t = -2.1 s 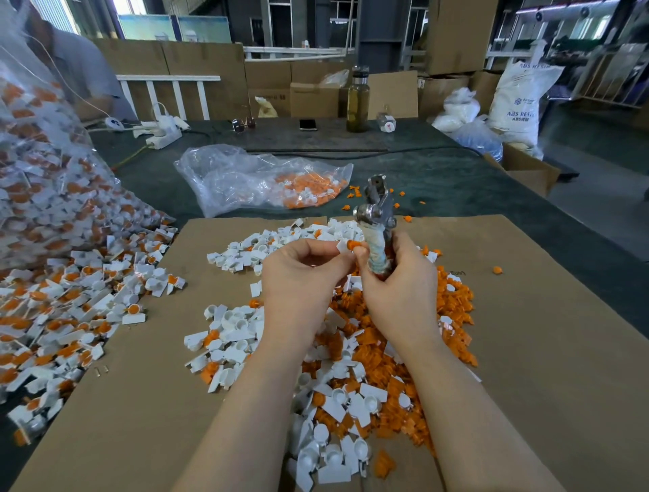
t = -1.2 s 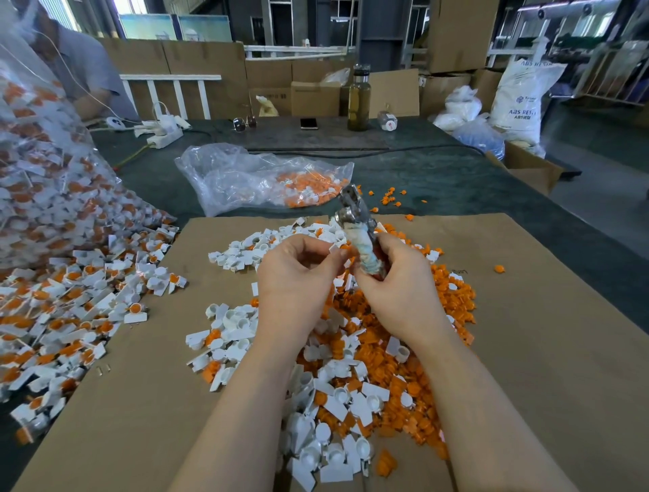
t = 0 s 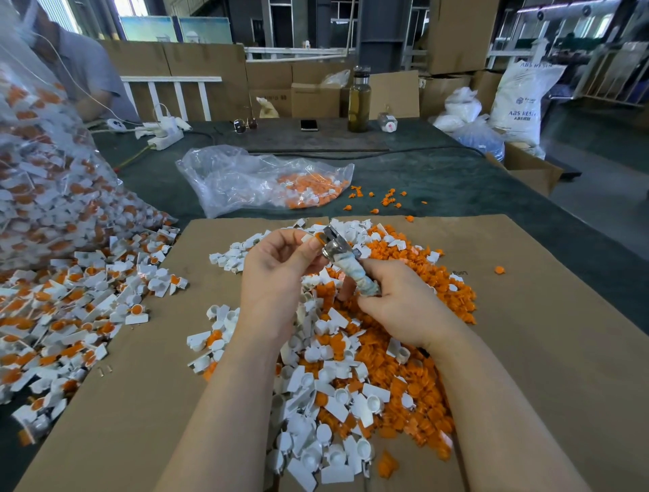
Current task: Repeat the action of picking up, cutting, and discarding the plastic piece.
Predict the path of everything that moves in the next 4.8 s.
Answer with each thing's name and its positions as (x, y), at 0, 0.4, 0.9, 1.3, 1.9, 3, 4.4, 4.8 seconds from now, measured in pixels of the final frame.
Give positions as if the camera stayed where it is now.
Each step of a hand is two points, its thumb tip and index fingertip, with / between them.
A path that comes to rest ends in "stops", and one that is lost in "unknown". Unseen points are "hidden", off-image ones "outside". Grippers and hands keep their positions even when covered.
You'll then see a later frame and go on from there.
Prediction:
metal pliers with taped handle: (346, 259) (348, 257) (376, 245) (342, 276) (337, 283) (365, 229) (366, 224) (362, 230)
small white and orange plastic piece: (313, 238) (271, 228) hidden hidden hidden hidden hidden hidden
small white and orange plastic piece: hidden hidden hidden hidden (294, 275) (346, 256) (342, 249) (326, 241)
left hand: (317, 244)/(317, 244) (273, 235)/(273, 232) unknown
right hand: (355, 296)/(346, 294) (352, 289)/(351, 286) (372, 272)/(381, 277) (352, 298)/(354, 289) (348, 303)/(353, 295) (353, 261)/(363, 256) (354, 259)/(359, 242) (352, 265)/(352, 259)

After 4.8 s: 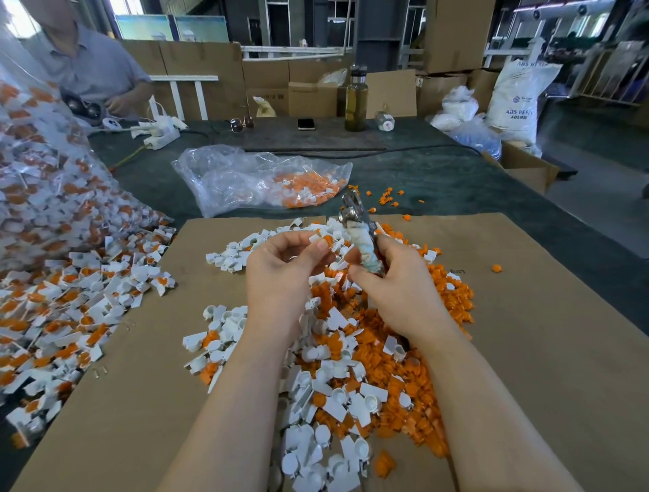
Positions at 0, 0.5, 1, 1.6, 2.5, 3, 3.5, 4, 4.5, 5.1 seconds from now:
metal pliers with taped handle: (359, 229) (345, 251) (366, 224) (361, 224) (342, 254) (366, 240) (367, 257) (336, 283) (335, 283) (338, 271)
small white and orange plastic piece: (322, 240) (310, 233) (335, 248) (332, 245) (308, 233) (193, 250) hidden hidden hidden hidden
left hand: (322, 242)/(321, 238) (312, 238)/(311, 235) (337, 248)/(333, 248) (331, 246)/(328, 244) (312, 236)/(312, 234) (195, 253)/(196, 253) (176, 247)/(173, 243) (254, 282)/(257, 274) (251, 289)/(255, 282) (265, 258)/(273, 255)
right hand: (349, 264)/(349, 258) (338, 291)/(339, 283) (345, 248)/(350, 247) (341, 253)/(345, 248) (344, 287)/(338, 288) (358, 266)/(368, 270) (369, 281)/(380, 284) (350, 302)/(348, 293) (351, 302)/(356, 294) (350, 293)/(353, 280)

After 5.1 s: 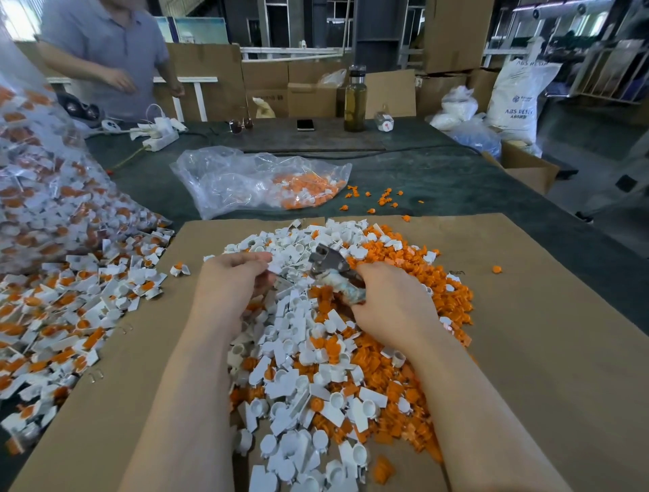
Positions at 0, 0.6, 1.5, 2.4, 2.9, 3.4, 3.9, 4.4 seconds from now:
metal pliers with taped handle: (336, 273) (355, 240) (381, 221) (374, 221) (374, 223) (370, 223) (361, 223) (355, 245)
small white and orange plastic piece: (272, 266) (298, 279) (314, 249) (341, 243) (343, 245) (342, 245) (339, 245) (316, 237)
left hand: (263, 260)/(270, 257) (304, 279)/(302, 270) (317, 245)/(310, 252) (342, 251)/(340, 250) (343, 251)/(336, 250) (342, 252)/(337, 251) (341, 248)/(332, 250) (317, 238)/(315, 240)
right hand: (348, 295)/(351, 282) (347, 263)/(358, 258) (356, 244)/(357, 239) (349, 241)/(359, 244) (348, 245)/(359, 242) (350, 246)/(358, 242) (345, 250)/(351, 241) (345, 280)/(347, 266)

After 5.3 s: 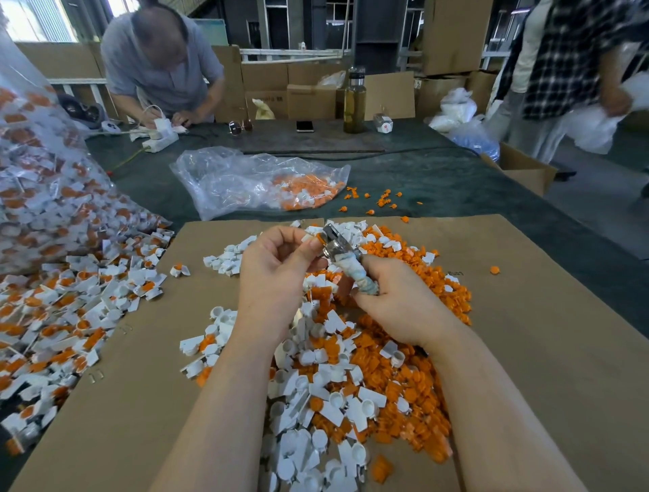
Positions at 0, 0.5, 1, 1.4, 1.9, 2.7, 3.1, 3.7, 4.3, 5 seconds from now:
metal pliers with taped handle: (347, 258) (371, 247) (361, 264) (352, 276) (365, 249) (344, 285) (366, 229) (375, 225) (368, 225) (356, 249)
small white and orange plastic piece: hidden hidden hidden hidden (286, 254) (294, 253) (322, 261) (342, 246) (344, 247) (316, 237)
right hand: (349, 288)/(345, 287) (363, 269)/(373, 275) (368, 285)/(378, 288) (364, 299)/(375, 293) (362, 272)/(379, 271) (350, 305)/(360, 298) (349, 256)/(354, 250) (349, 244)/(361, 243) (348, 246)/(355, 242) (345, 284)/(345, 271)

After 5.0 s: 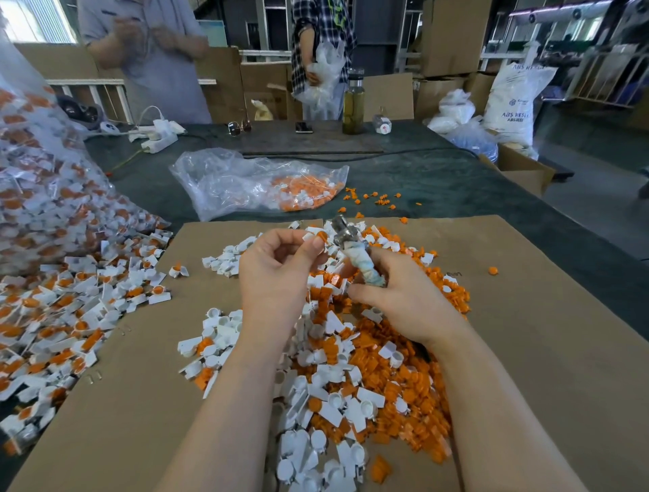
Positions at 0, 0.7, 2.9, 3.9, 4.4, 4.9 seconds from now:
metal pliers with taped handle: (355, 250) (364, 228) (367, 248) (338, 270) (360, 236) (368, 227)
small white and orange plastic piece: (315, 237) (337, 250) hidden hidden hidden hidden
small white and orange plastic piece: hidden hidden hidden hidden (299, 258) (317, 255)
left hand: (317, 237)/(315, 238) (340, 250)/(333, 254) (152, 272)/(156, 259) (273, 287)/(283, 279) (295, 257)/(304, 261) (323, 251)/(319, 254)
right hand: (344, 285)/(344, 271) (346, 252)/(350, 240) (362, 271)/(371, 274) (344, 291)/(356, 285) (343, 259)/(350, 256) (345, 250)/(348, 242)

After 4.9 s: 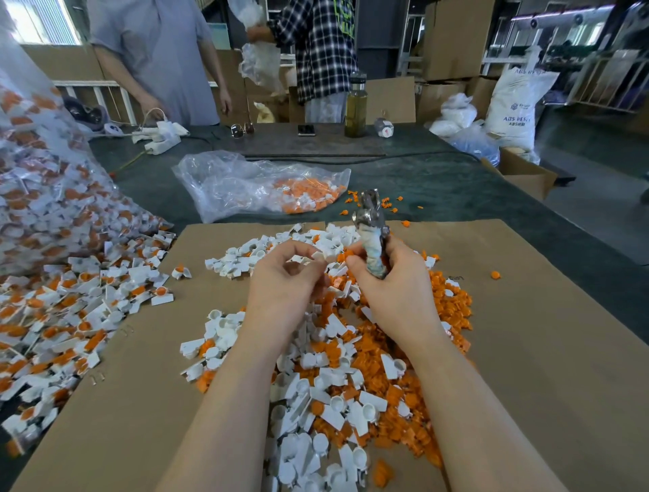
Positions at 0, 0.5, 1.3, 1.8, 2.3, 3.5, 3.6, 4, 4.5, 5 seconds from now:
metal pliers with taped handle: (371, 230) (361, 235) (373, 230) (378, 229) (363, 234) (348, 260) (348, 259) (353, 256) (353, 258) (340, 263)
small white and orange plastic piece: (319, 258) (330, 260) (337, 253) (348, 248) (342, 252) (316, 237) (316, 237) (233, 248) hidden hidden
left hand: (326, 254)/(322, 257) (330, 253)/(332, 258) (336, 258)/(332, 256) (348, 251)/(347, 248) (345, 251)/(341, 249) (320, 242)/(319, 240) (318, 241)/(319, 240) (236, 250)/(240, 249) (138, 281)/(159, 277) (354, 250)/(343, 253)
right hand: (348, 254)/(351, 246) (339, 260)/(345, 255) (350, 251)/(358, 248) (351, 250)/(365, 249) (347, 259)/(353, 249) (345, 289)/(343, 289) (347, 290)/(344, 288) (349, 282)/(351, 277) (351, 286)/(358, 282) (347, 292)/(351, 266)

